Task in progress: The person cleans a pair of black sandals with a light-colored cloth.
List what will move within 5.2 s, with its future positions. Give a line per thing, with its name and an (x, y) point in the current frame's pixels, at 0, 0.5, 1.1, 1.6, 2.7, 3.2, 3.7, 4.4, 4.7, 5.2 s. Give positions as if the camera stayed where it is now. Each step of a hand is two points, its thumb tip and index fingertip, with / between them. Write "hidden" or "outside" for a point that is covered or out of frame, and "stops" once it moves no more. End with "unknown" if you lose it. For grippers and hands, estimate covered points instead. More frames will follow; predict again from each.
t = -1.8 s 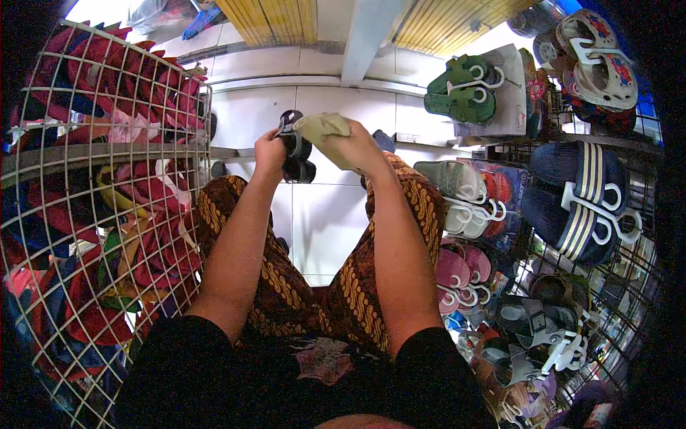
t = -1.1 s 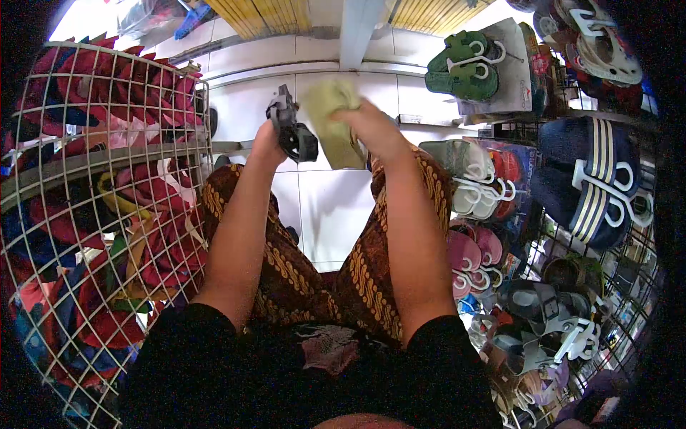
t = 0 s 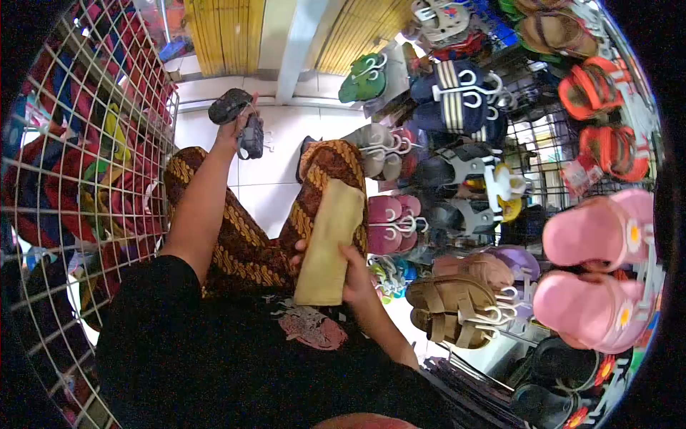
folded beige cloth: (328, 243) (356, 258) (386, 274) (362, 282) (362, 275) (357, 286) (365, 278) (364, 276) (367, 276) (370, 268)
small black sandal with grey straps: (229, 105) (280, 131) (359, 259) (359, 245) (345, 252) (349, 248) (349, 251) (346, 248) (353, 236) (348, 231)
small black sandal with grey straps: (251, 137) (288, 175) (319, 258) (298, 247) stops
left hand: (245, 104)/(258, 97) (290, 133)/(306, 134) (381, 256)/(395, 242) (352, 249)/(376, 234) (351, 264)/(357, 226) (364, 253)/(349, 237) (366, 248)/(345, 238) (362, 249)/(345, 231) (369, 238)/(346, 208) (364, 229)/(339, 209)
right hand: (341, 243)/(306, 235) (345, 296)/(350, 257) (365, 304)/(389, 275) (374, 304)/(383, 281) (362, 302)/(374, 272) (370, 302)/(380, 285) (365, 298)/(378, 278) (360, 294)/(377, 272) (360, 293)/(378, 274) (361, 289)/(382, 269)

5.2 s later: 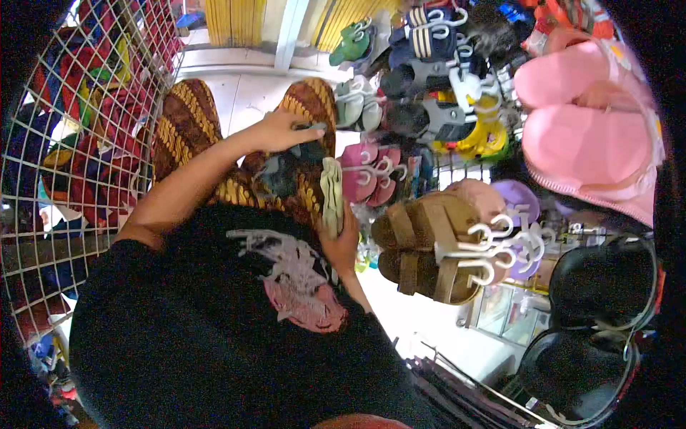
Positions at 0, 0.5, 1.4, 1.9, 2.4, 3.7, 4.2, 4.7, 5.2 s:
folded beige cloth: (332, 195) (314, 163) (324, 146) (311, 160) (324, 122) (325, 140) (334, 143) (340, 155) (336, 155)
small black sandal with grey straps: (308, 144) (308, 128) (296, 115) (286, 110) (294, 107) (291, 102) (294, 103) stops
left hand: (321, 134)/(303, 126) (310, 135)/(313, 120) (296, 101)/(302, 101) (296, 99)/(298, 99) (293, 93)/(296, 101) (292, 99)/(290, 92) (292, 117)/(302, 88) (293, 121)/(302, 93) (296, 113)/(298, 98)
right hand: (320, 221)/(345, 198) (301, 187)/(332, 161) (328, 172)/(343, 138) (298, 186)/(325, 160) (317, 139)/(334, 123) (308, 155)/(325, 138) (323, 166)/(334, 162) (322, 175)/(335, 168) (313, 171)/(338, 170)

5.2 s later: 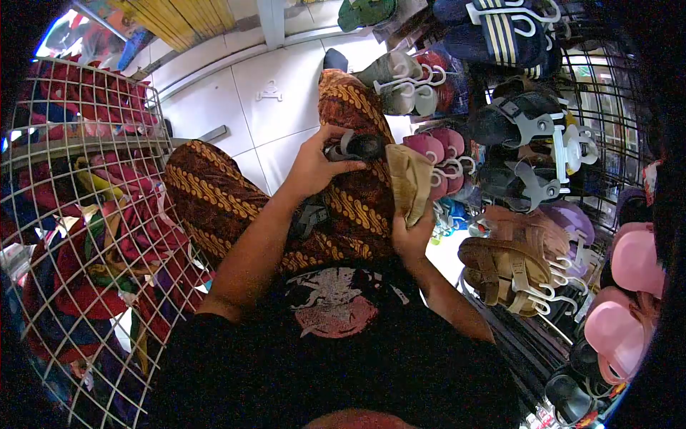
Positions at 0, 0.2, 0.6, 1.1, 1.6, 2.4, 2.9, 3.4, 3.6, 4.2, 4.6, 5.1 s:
folded beige cloth: (409, 182) (400, 182) (350, 199) (345, 156) (416, 166) (346, 190) (394, 177) (384, 175) (388, 173) (412, 166) (409, 172) (411, 156)
small black sandal with grey straps: (355, 148) (355, 155) (361, 156) (363, 160) (365, 165) (365, 161) (332, 138) (338, 134) (343, 141) (352, 149) (353, 151) (348, 151)
left hand: (362, 166)/(350, 135) (362, 175)/(353, 138) (358, 172)/(361, 133) (353, 164)/(351, 133) (365, 185)/(365, 142) (355, 174)/(359, 136) (334, 134)/(331, 122) (342, 137)/(339, 125) (345, 144)/(341, 130) (353, 152)/(350, 138) (354, 153)/(349, 139) (347, 154)/(348, 141)
right hand: (393, 212)/(414, 196) (397, 211)/(411, 194) (357, 222)/(362, 194) (350, 195)/(351, 177) (422, 171)/(393, 160) (364, 227)/(371, 189) (395, 213)/(417, 178) (385, 210)/(402, 173) (386, 202)/(407, 174) (393, 195)/(415, 170) (397, 203)/(416, 178) (399, 191)/(418, 174)

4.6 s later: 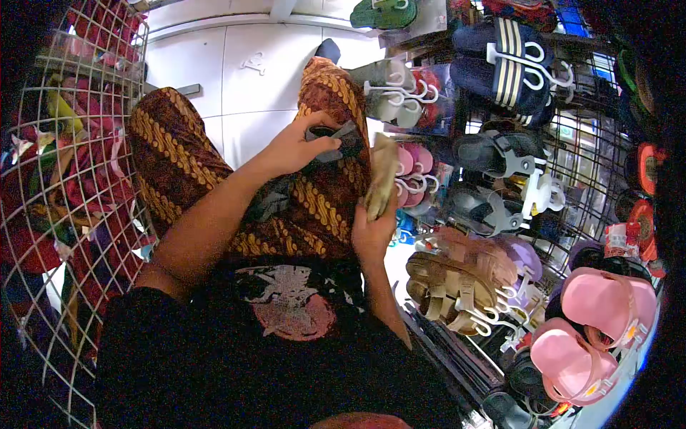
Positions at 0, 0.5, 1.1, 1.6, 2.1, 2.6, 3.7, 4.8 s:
folded beige cloth: (381, 176) (387, 162) (378, 170) (379, 170) (326, 192) (327, 208) (349, 197) (370, 171)
small black sandal with grey straps: (334, 142) (329, 140) (329, 149) (314, 129) (319, 125) (311, 128) (326, 159) (304, 117)
left hand: (335, 143)/(333, 129) (328, 143)/(331, 131) (322, 148)/(333, 133) (313, 108)/(322, 106) (320, 116)/(319, 111) (316, 110)/(319, 112) (326, 171)/(337, 147) (289, 95)/(304, 86)
right hand: (362, 203)/(386, 183) (367, 192)/(389, 180) (366, 201)/(387, 184) (364, 193)/(392, 170) (355, 224)/(353, 186) (348, 236)/(350, 206) (352, 221)/(374, 194) (361, 201)/(383, 172)

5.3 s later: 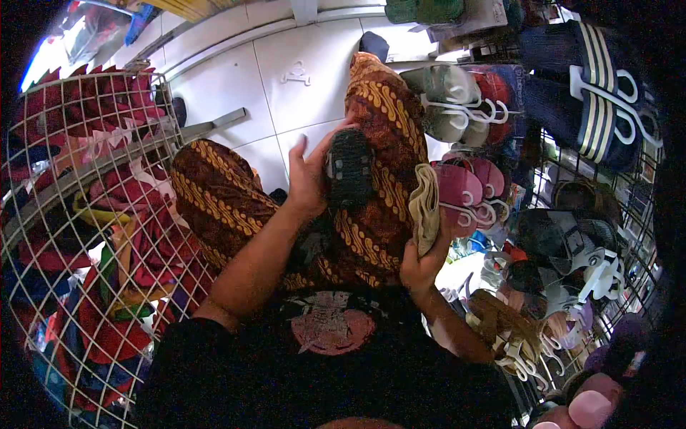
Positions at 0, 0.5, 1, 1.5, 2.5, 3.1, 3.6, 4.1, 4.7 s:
folded beige cloth: (424, 208) (390, 220) (394, 213) (409, 233) (440, 260) (431, 274) (419, 271) (423, 227) (422, 229)
small black sandal with grey straps: (349, 168) (357, 191) (352, 189) (359, 216) (376, 262) (388, 258) (386, 247) (293, 171) (205, 337)
left hand: (310, 131)/(355, 123) (353, 157)/(370, 170) (350, 150)/(368, 159) (357, 198)/(369, 176) (381, 278)/(379, 240) (392, 271)/(394, 241) (384, 262)/(389, 224) (314, 184)/(293, 157) (162, 391)/(137, 238)
right hand: (415, 240)/(440, 210) (384, 246)/(423, 208) (399, 244)/(423, 210) (412, 263)/(432, 237) (420, 275)/(444, 261) (429, 307)/(455, 286) (415, 312)/(434, 287) (415, 245)/(401, 237) (414, 247)/(394, 239)

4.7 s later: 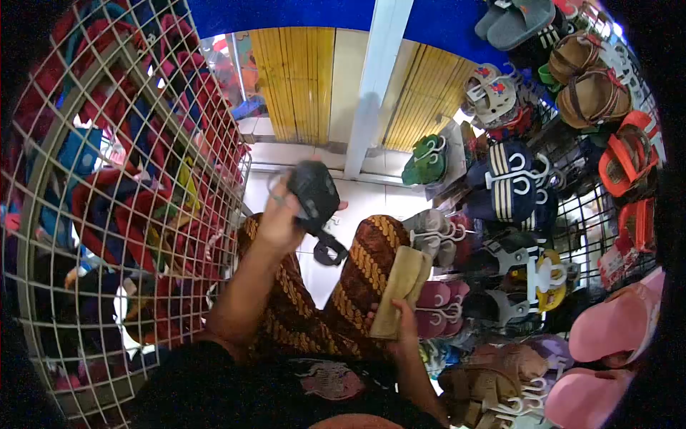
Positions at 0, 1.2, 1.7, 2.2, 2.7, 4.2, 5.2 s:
folded beige cloth: (401, 290) (320, 187) (316, 197) (364, 176) (356, 158) (395, 242) (353, 259)
small black sandal with grey straps: (313, 195) (302, 208) (295, 203) (305, 206) (293, 194) (357, 245) (334, 187)
left hand: (277, 190)/(314, 159) (292, 189)/(304, 193) (284, 185)/(299, 188) (304, 192)/(309, 199) (282, 175)/(305, 172) (349, 197)/(378, 213) (277, 156)/(340, 149)
right hand: (394, 299)/(379, 300) (314, 192)/(325, 193) (311, 205)/(323, 203) (354, 178)/(361, 181) (348, 174)/(358, 172) (396, 270)/(405, 235) (386, 283)/(367, 244)

